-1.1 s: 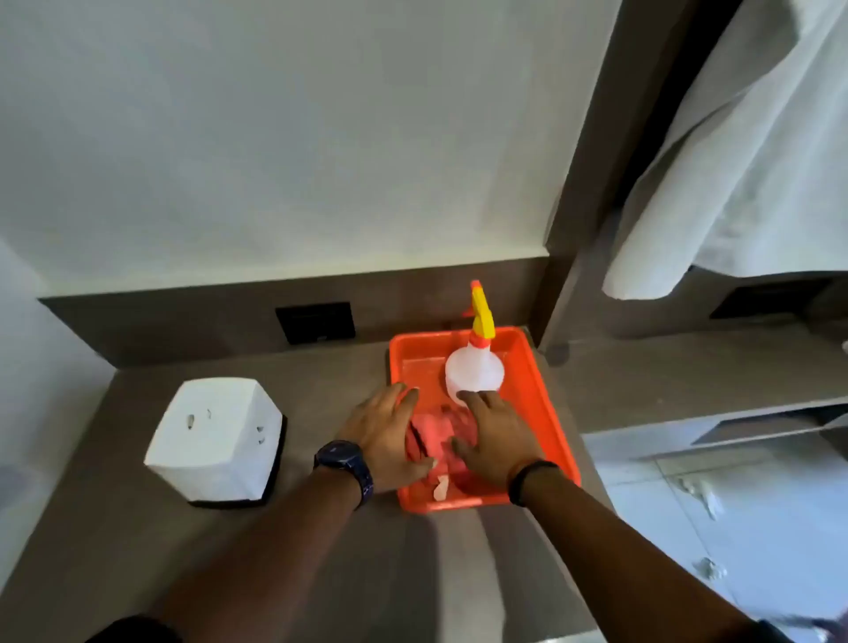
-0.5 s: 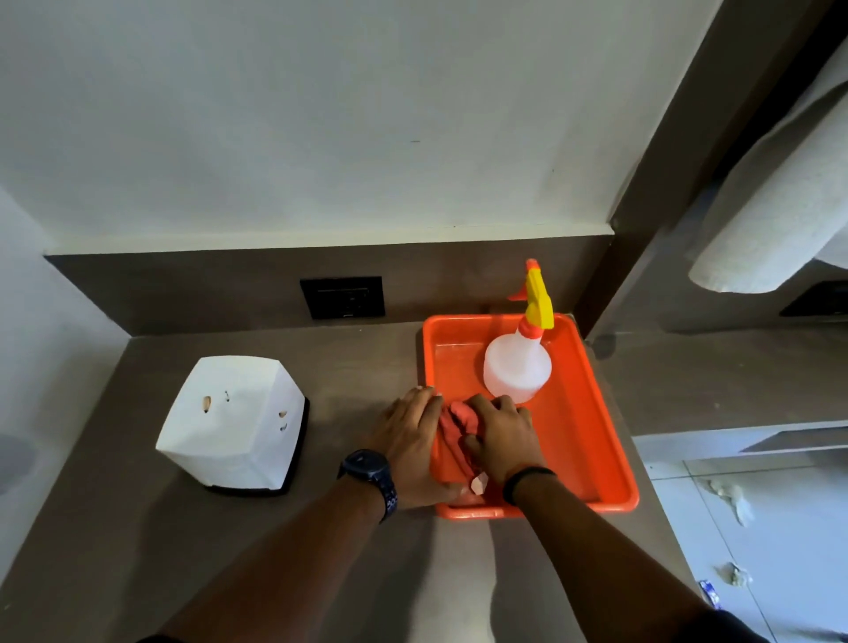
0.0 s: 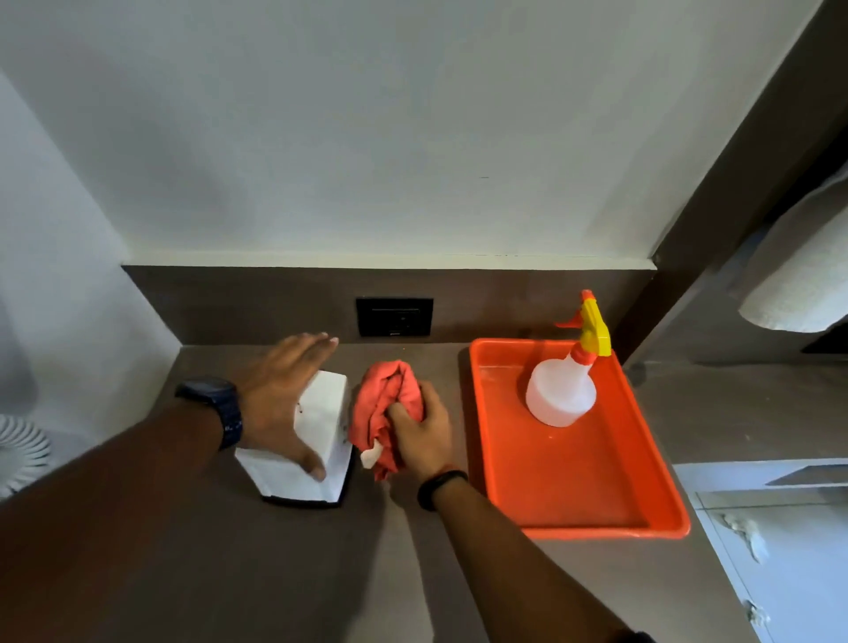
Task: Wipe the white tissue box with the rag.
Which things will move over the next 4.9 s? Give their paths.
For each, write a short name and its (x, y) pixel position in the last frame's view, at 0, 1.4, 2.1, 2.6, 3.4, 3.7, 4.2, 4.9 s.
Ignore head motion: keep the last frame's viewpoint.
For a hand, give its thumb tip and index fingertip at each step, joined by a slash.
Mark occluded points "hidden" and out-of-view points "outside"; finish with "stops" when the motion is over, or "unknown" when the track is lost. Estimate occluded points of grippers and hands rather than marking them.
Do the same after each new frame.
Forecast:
red rag: (383, 408) (349, 418) (359, 428) (360, 435) (305, 395) (295, 396) (300, 408) (431, 425)
white tissue box: (305, 440) (300, 442) (307, 438) (305, 439) (283, 438) (279, 441) (286, 442) (318, 425)
left hand: (329, 476)/(332, 339) (320, 475)/(333, 366) (325, 470)/(333, 360) (331, 467)/(332, 356) (299, 468)/(270, 332) (298, 468)/(270, 332) (308, 467)/(274, 339) (368, 394)/(320, 363)
right hand: (394, 412)/(390, 397) (347, 400)/(348, 394) (359, 406)/(346, 414) (361, 416)/(350, 424) (295, 410)/(309, 377) (287, 416)/(294, 389) (290, 438)/(294, 403) (445, 402)/(442, 390)

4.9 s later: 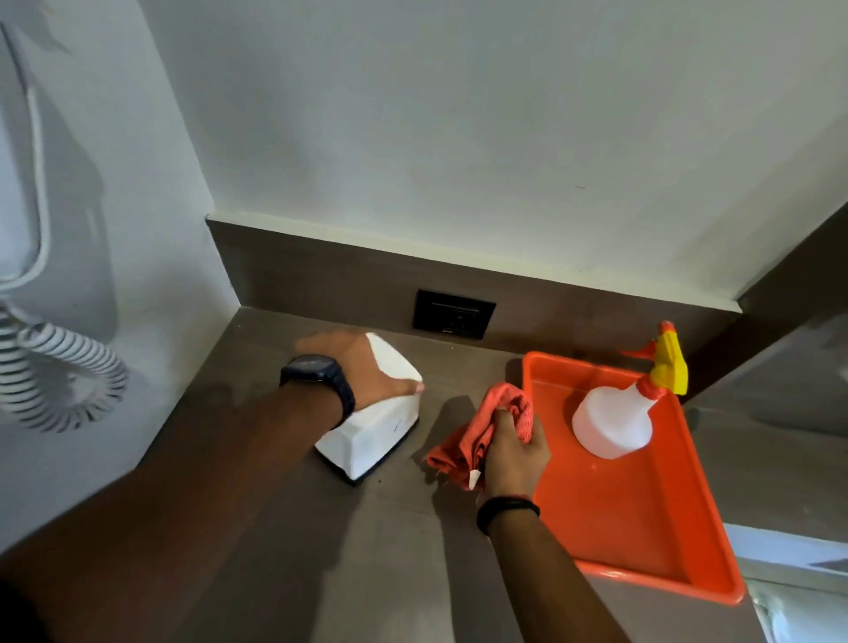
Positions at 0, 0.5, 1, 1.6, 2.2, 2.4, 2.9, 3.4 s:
red rag: (484, 431) (413, 395) (411, 400) (404, 427) (398, 412) (412, 399) (409, 410) (565, 418)
white tissue box: (374, 408) (360, 417) (359, 418) (357, 418) (354, 420) (357, 421) (357, 419) (364, 426)
left hand: (428, 387)/(380, 347) (355, 454)/(387, 345) (355, 453)/(386, 349) (356, 454)/(386, 350) (356, 454)/(389, 355) (356, 455)/(386, 349) (358, 453)/(386, 348) (458, 459)/(440, 339)
right hand: (499, 410)/(498, 397) (410, 380)/(404, 371) (413, 378)/(407, 370) (410, 408)/(397, 400) (405, 396)/(396, 385) (415, 380)/(401, 375) (413, 390)/(401, 390) (576, 399)/(561, 397)

